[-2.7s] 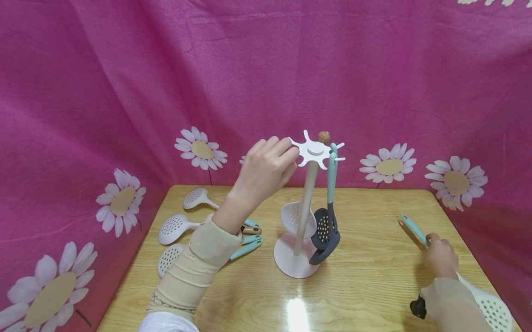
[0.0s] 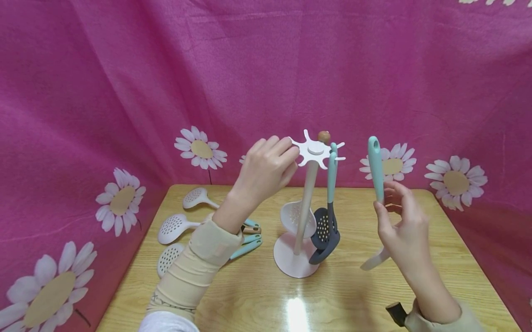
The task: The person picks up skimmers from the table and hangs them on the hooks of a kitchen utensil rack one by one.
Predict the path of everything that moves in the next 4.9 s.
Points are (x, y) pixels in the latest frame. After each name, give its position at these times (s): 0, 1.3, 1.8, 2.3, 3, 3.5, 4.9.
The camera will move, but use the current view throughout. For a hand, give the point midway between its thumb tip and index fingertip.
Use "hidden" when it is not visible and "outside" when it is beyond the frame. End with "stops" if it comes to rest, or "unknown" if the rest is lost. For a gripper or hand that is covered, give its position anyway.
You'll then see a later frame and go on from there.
light gray skimmer with teal handle: (382, 207) (337, 225) (327, 221) (320, 217) stops
right hand: (378, 193) (334, 213) (326, 211) (321, 208) (318, 206) (326, 200) (344, 158)

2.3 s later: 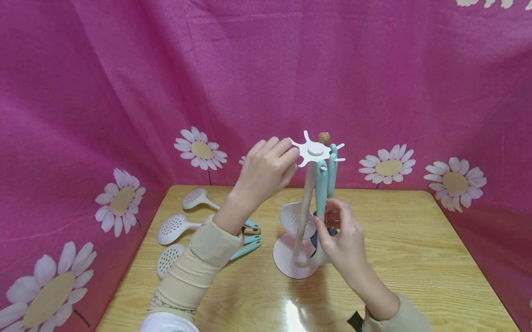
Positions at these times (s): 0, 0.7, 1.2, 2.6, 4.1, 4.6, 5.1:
left hand: (293, 158) (293, 158) (292, 158) (293, 158) (255, 192) (245, 222) (241, 247)
right hand: (321, 209) (318, 207) (326, 201) (344, 159) (343, 163) stops

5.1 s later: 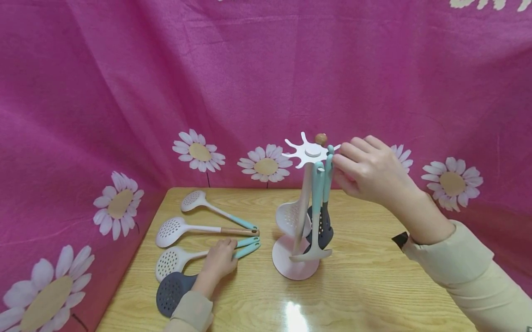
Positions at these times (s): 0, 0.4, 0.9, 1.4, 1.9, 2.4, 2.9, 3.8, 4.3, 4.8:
dark gray skimmer with teal handle: (213, 268) (211, 269) (210, 270) (211, 269) (213, 266) (223, 253) (232, 226) (246, 180) (260, 169) (270, 167)
left hand: (240, 248) (238, 254) (239, 252) (239, 253) (242, 247) (249, 234) (251, 213) (262, 165) (278, 154) (285, 156)

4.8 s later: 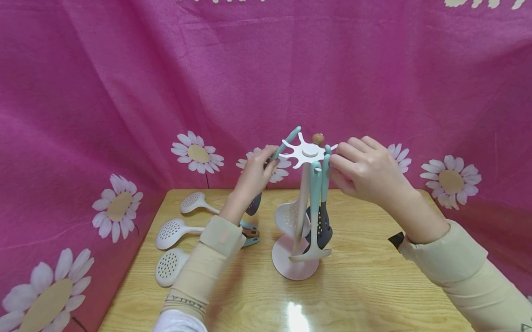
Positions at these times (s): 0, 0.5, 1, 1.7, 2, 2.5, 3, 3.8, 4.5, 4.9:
dark gray skimmer with teal handle: (267, 167) (276, 163) (282, 168) (286, 171) (287, 172) stops
left hand: (283, 156) (290, 157) (292, 160) (295, 164) (294, 164) (295, 165) (295, 163) (271, 199) (248, 235) (241, 240)

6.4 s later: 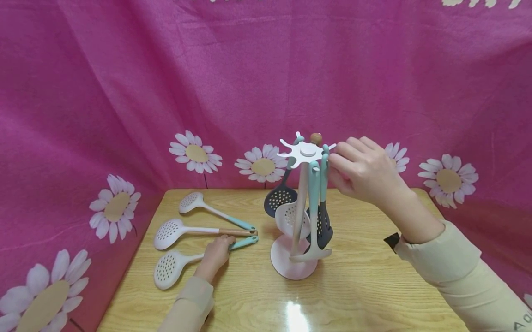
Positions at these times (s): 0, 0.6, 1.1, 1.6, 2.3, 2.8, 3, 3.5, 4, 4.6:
light gray skimmer with teal handle: (205, 255) (208, 242) (218, 220) (223, 199) (241, 177) (253, 175) (256, 175) (263, 177) (268, 181) (271, 182)
left hand: (237, 242) (236, 224) (237, 203) (238, 180) (255, 161) (268, 160) (271, 160) (277, 164) (281, 167) (282, 169)

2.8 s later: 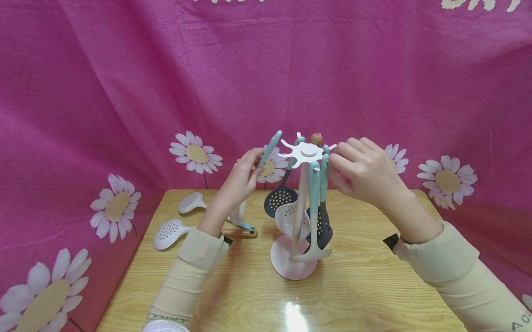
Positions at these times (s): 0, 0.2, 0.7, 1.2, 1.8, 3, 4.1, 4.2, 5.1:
light gray skimmer with teal handle: (254, 175) (257, 174) (264, 177) (269, 181) (272, 182) stops
left hand: (268, 160) (271, 160) (277, 164) (281, 167) (283, 169) (280, 172) (240, 209) (239, 212) (235, 230)

